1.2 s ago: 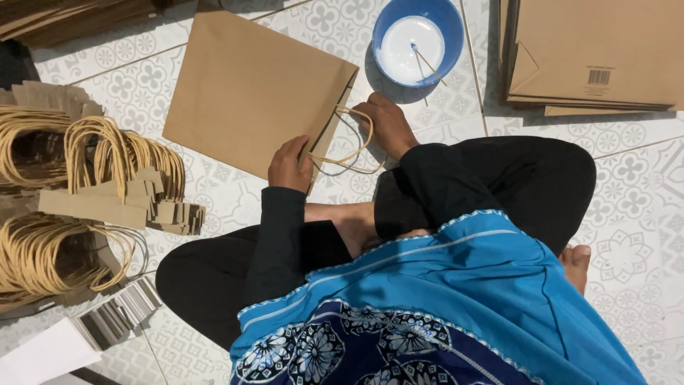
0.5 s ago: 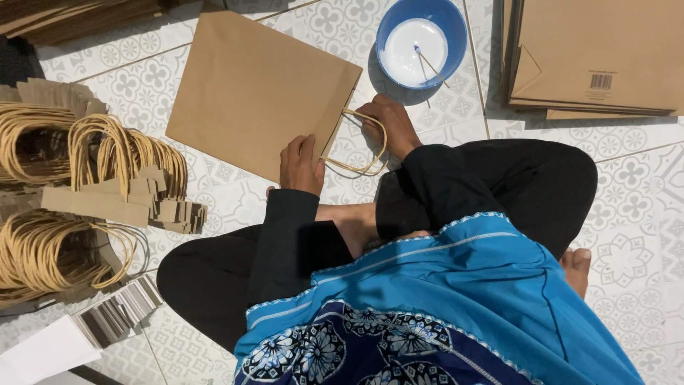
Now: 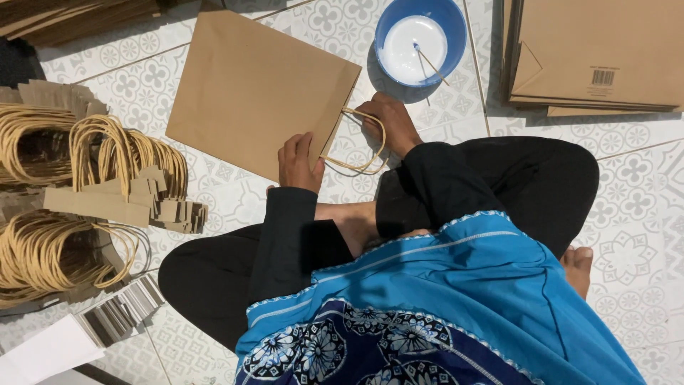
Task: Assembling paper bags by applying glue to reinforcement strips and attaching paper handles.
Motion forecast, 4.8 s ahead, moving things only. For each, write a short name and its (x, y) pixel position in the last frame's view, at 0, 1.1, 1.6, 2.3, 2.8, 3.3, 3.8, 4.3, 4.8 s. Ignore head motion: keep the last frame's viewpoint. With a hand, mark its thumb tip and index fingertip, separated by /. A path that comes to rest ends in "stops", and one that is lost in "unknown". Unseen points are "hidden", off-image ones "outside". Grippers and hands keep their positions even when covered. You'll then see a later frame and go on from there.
left hand: (323, 162)/(311, 135) (321, 161)/(312, 134) (322, 161)/(313, 134) (324, 158)/(315, 136) (335, 167)/(319, 138) (348, 169)/(324, 140) (347, 178)/(326, 151) (351, 180)/(323, 156) (354, 182)/(326, 157)
right hand: (363, 121)/(357, 116) (365, 122)/(360, 120) (365, 121)/(361, 121) (373, 115)/(357, 102) (324, 148)/(311, 121) (322, 132)/(308, 108) (324, 136)/(310, 113) (313, 134)/(300, 112) (310, 140)/(298, 115)

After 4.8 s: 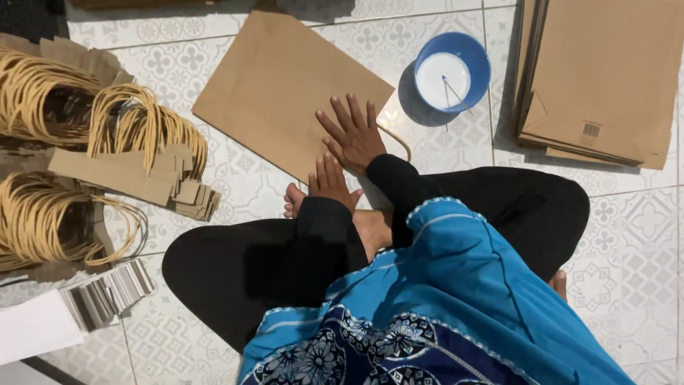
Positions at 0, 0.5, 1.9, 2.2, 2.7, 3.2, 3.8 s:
brown paper bag with twisted handles: (292, 97) (292, 97) (292, 97) (292, 97) (292, 97) (282, 93) (312, 85)
left hand: (360, 187)/(335, 158) (361, 185)/(336, 159) (336, 132)/(324, 105) (336, 132)/(324, 105) (341, 129)/(331, 105) (342, 129)/(332, 103) (305, 100)/(270, 83)
right hand: (327, 138)/(319, 112) (326, 137)/(318, 110) (337, 113)/(337, 79) (337, 112)/(337, 80) (340, 111)/(339, 79) (357, 92)/(375, 61) (400, 63)/(402, 42)

